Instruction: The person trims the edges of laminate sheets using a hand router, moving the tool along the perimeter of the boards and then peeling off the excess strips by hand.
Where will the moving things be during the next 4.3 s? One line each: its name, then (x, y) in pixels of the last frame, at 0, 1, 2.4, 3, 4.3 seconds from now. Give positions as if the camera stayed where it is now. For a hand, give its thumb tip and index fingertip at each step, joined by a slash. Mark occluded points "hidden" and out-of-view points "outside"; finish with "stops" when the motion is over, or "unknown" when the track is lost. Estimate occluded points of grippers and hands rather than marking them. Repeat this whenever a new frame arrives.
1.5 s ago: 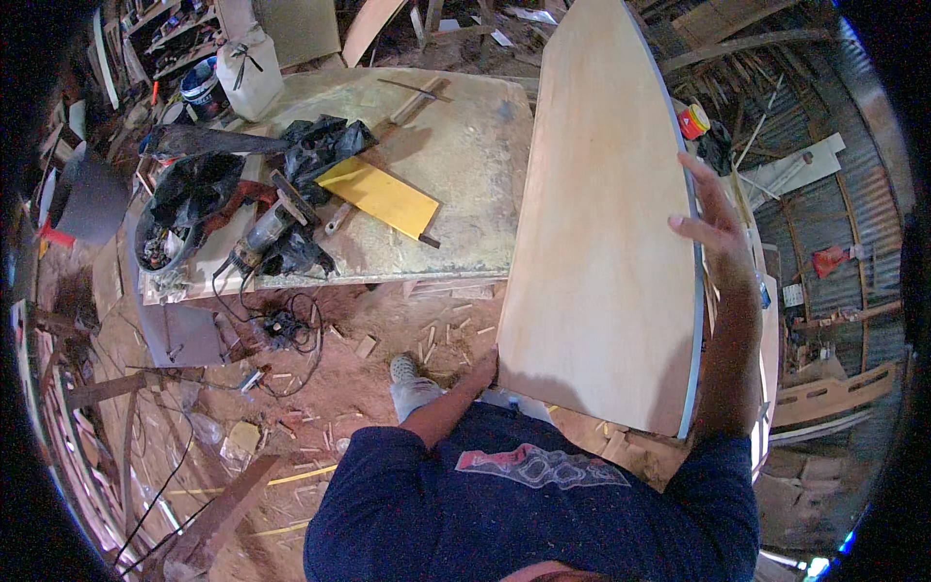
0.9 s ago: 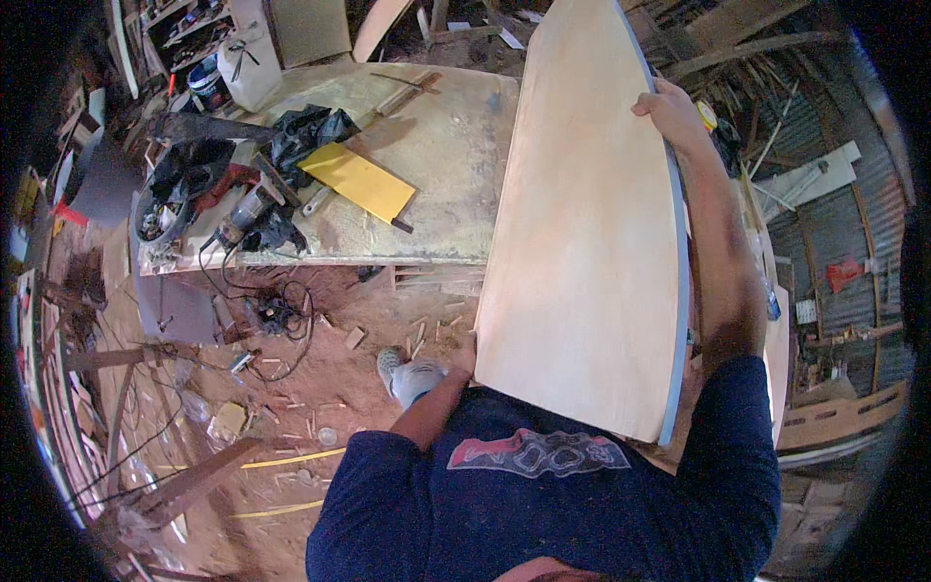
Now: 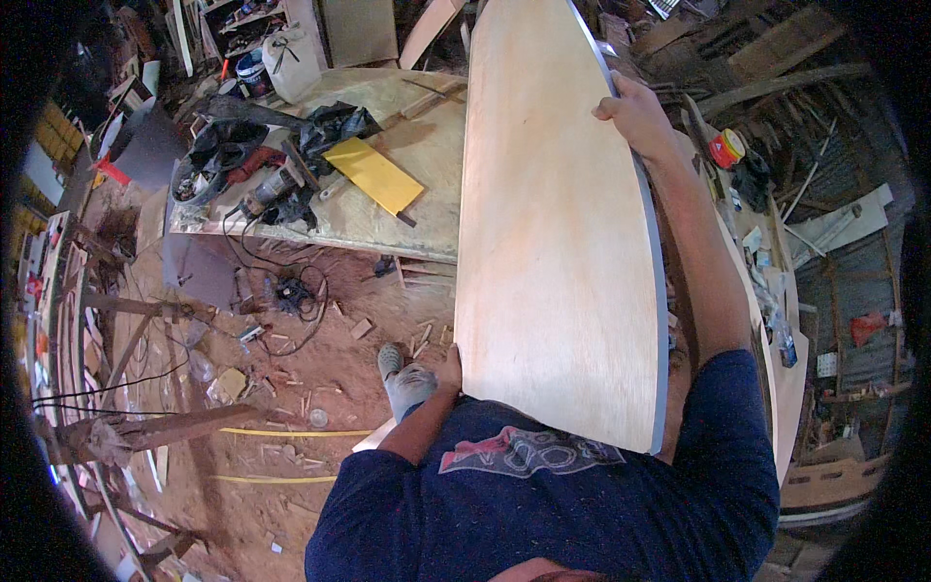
large pale plywood panel: (556, 226) (516, 236) (476, 226) (486, 215) (486, 215)
corded hand router with edge guide: (274, 189) (274, 189) (274, 189) (278, 189) (345, 419)
left hand: (457, 345)/(454, 350) (401, 340)/(392, 363) (329, 337)/(334, 339) (372, 344)/(373, 357) (370, 469)/(298, 436)
right hand: (604, 114)/(594, 90) (614, 258)/(616, 255) (491, 246)/(512, 229) (296, 194)/(297, 172) (364, 409)/(329, 377)

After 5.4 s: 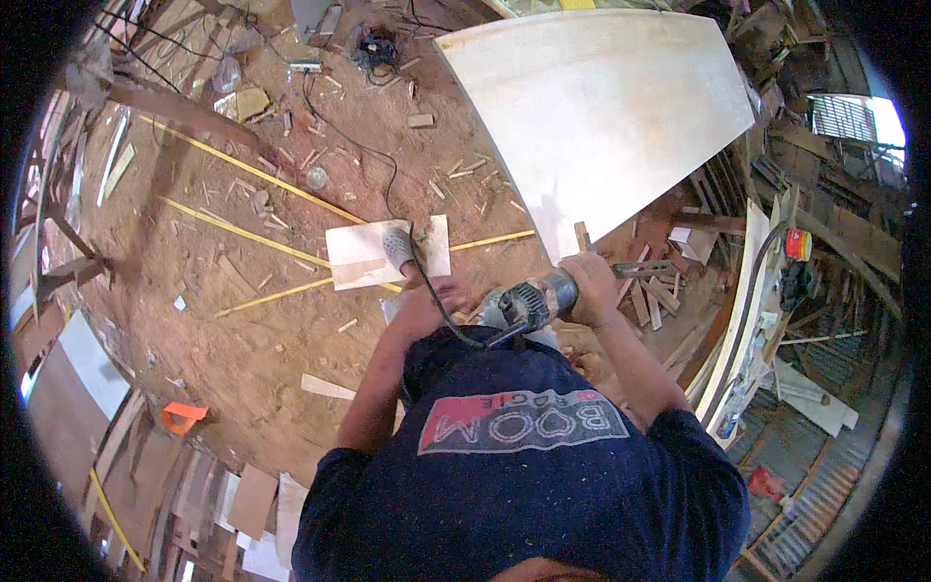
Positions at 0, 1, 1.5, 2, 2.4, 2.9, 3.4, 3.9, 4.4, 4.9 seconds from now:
large pale plywood panel: (604, 109) (604, 109) (604, 109) (604, 109) (604, 109) (604, 109) (614, 108) (613, 105) (612, 105) (616, 93)
corded hand router with edge guide: (550, 295) (523, 306) (516, 297) (507, 278) (498, 266) (490, 254) (484, 236) (471, 208) (453, 168) (429, 111)
left hand: (463, 300)/(463, 283) (405, 274)/(402, 267) (507, 187)/(517, 187) (503, 185)/(515, 186) (504, 184)/(514, 188) (536, 294)/(532, 290) (543, 254)/(538, 239) (554, 264)/(548, 246) (560, 257)/(553, 241) (561, 257)/(555, 241)
right hand: (562, 283)/(567, 264) (539, 292)/(531, 277) (530, 288)/(524, 271) (520, 269)/(516, 254) (514, 257)/(508, 244) (509, 243)/(502, 228) (503, 226)/(496, 212) (492, 196)/(485, 182) (474, 157)/(466, 145) (442, 111)/(439, 90)

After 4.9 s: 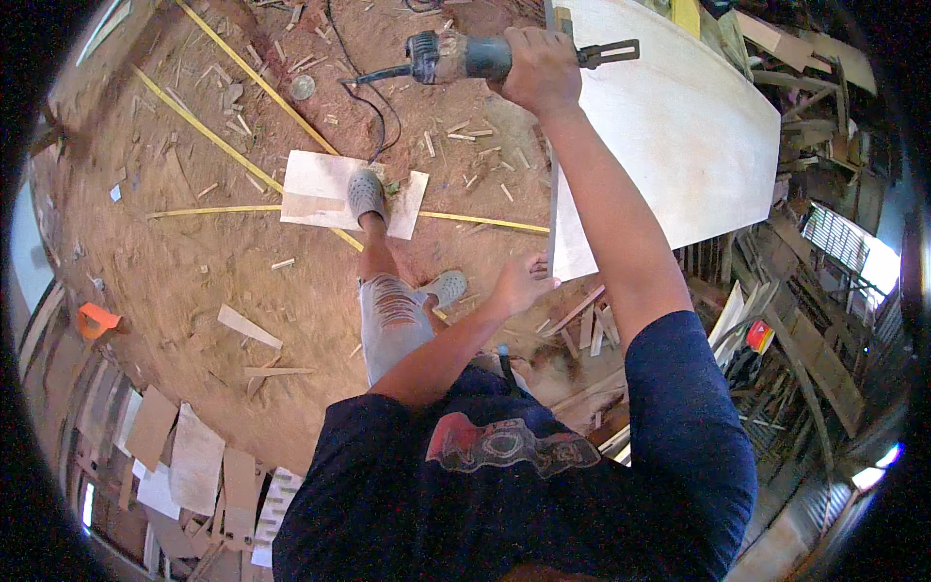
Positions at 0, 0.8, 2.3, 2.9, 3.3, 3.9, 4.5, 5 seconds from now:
large pale plywood panel: (672, 131) (684, 116) (682, 72) (681, 101) (687, 101) (682, 98) (671, 60) (684, 60)
corded hand router with edge guide: (484, 58) (486, 35) (631, 143) (664, 190) (674, 191) (677, 179) (658, 89) (639, 81)
left hand: (558, 283)/(556, 262) (563, 153)/(558, 145) (476, 140)/(491, 162) outside outside outside outside/(533, 4) outside/(539, 1)
right hand: (499, 66)/(510, 39) (508, 37)/(513, 15) (635, 138)/(654, 112) (667, 189)/(684, 165) (675, 188)/(693, 168) (677, 177)/(697, 153) (648, 84)/(673, 78) (635, 74)/(659, 76)

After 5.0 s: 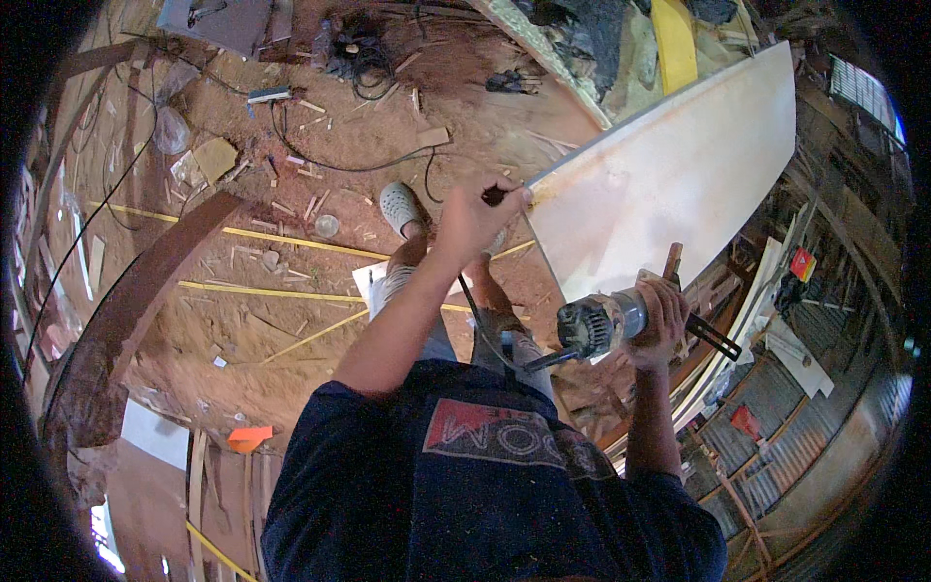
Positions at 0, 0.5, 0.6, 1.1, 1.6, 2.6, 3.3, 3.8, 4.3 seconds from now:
large pale plywood panel: (684, 182) (670, 182) (665, 188) (653, 193) (645, 182) (638, 179) (613, 171) (689, 148) (689, 148)
corded hand router with edge guide: (623, 317) (630, 350) (632, 356) (629, 378) (625, 384) (621, 386) (616, 393) (615, 395) (606, 417)
left hand: (525, 197)/(517, 192) (505, 185)/(500, 179) (496, 180)/(492, 175) (494, 151)/(489, 148) (559, 125)/(544, 116) (512, 138)/(493, 129) (554, 117)/(533, 102) (564, 243)/(573, 198) (551, 352)/(580, 340)
right hand: (620, 310)/(646, 282) (626, 344)/(653, 326) (627, 353)/(655, 335) (624, 377)/(649, 362) (623, 379)/(646, 368) (619, 381)/(642, 371) (614, 389)/(636, 380) (613, 391)/(637, 382) (605, 415)/(628, 407)

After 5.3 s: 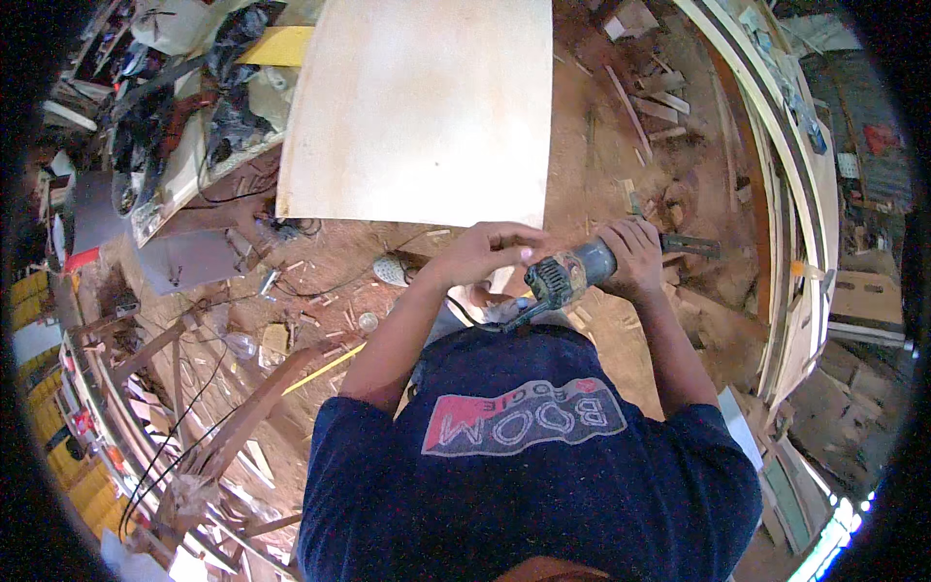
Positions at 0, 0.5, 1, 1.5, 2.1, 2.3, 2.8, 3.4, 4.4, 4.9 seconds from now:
corded hand router with edge guide: (589, 266) (494, 217) (307, 214) (233, 209) (233, 132) (239, 124) (223, 133) (221, 107) (221, 107) hidden
left hand: (527, 261)/(537, 244) (427, 272)/(439, 231) (281, 298)/(272, 261) (208, 292)/(208, 278) (219, 301)/(223, 298) (211, 283)/(216, 284) (195, 273)/(195, 265) (166, 215)/(200, 206) (507, 300)/(501, 288) (673, 300)/(674, 292)
right hand: (596, 262)/(602, 231) (504, 207)/(492, 168) (319, 204)/(278, 182) (251, 204)/(218, 187) (247, 116)/(246, 112) (249, 109)/(248, 109) (232, 119)/(215, 113) (166, 277)/(169, 234) (646, 405)/(643, 389) (678, 410)/(673, 406)

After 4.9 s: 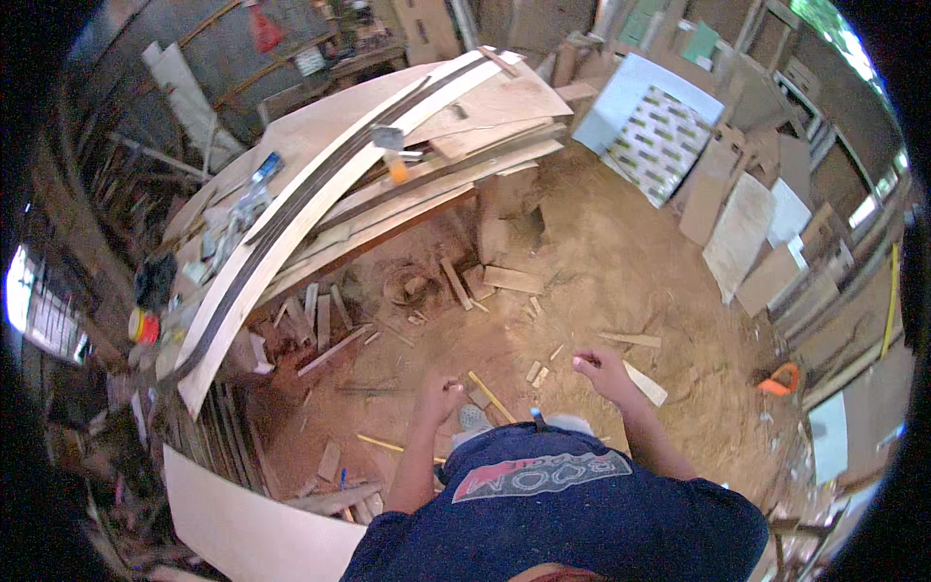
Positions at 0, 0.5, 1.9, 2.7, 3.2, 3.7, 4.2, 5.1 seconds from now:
short reddish wooden slat: (499, 61) (499, 61) (499, 61) (498, 58) (497, 58) (510, 62) (512, 80) (519, 72)
left hand: (462, 392)/(456, 385) (525, 289)/(518, 283) (572, 83)/(568, 86) (513, 73)/(503, 73) (514, 73)/(510, 77) (531, 69)/(530, 78) (528, 92)/(534, 98) (506, 56)/(501, 56)
right hand: (575, 364)/(575, 360) (599, 288)/(600, 288) (633, 99)/(632, 102) (586, 65)/(585, 68) (532, 52)/(529, 53) (518, 60)/(511, 62) (510, 56)/(504, 57) (498, 53)/(501, 61)

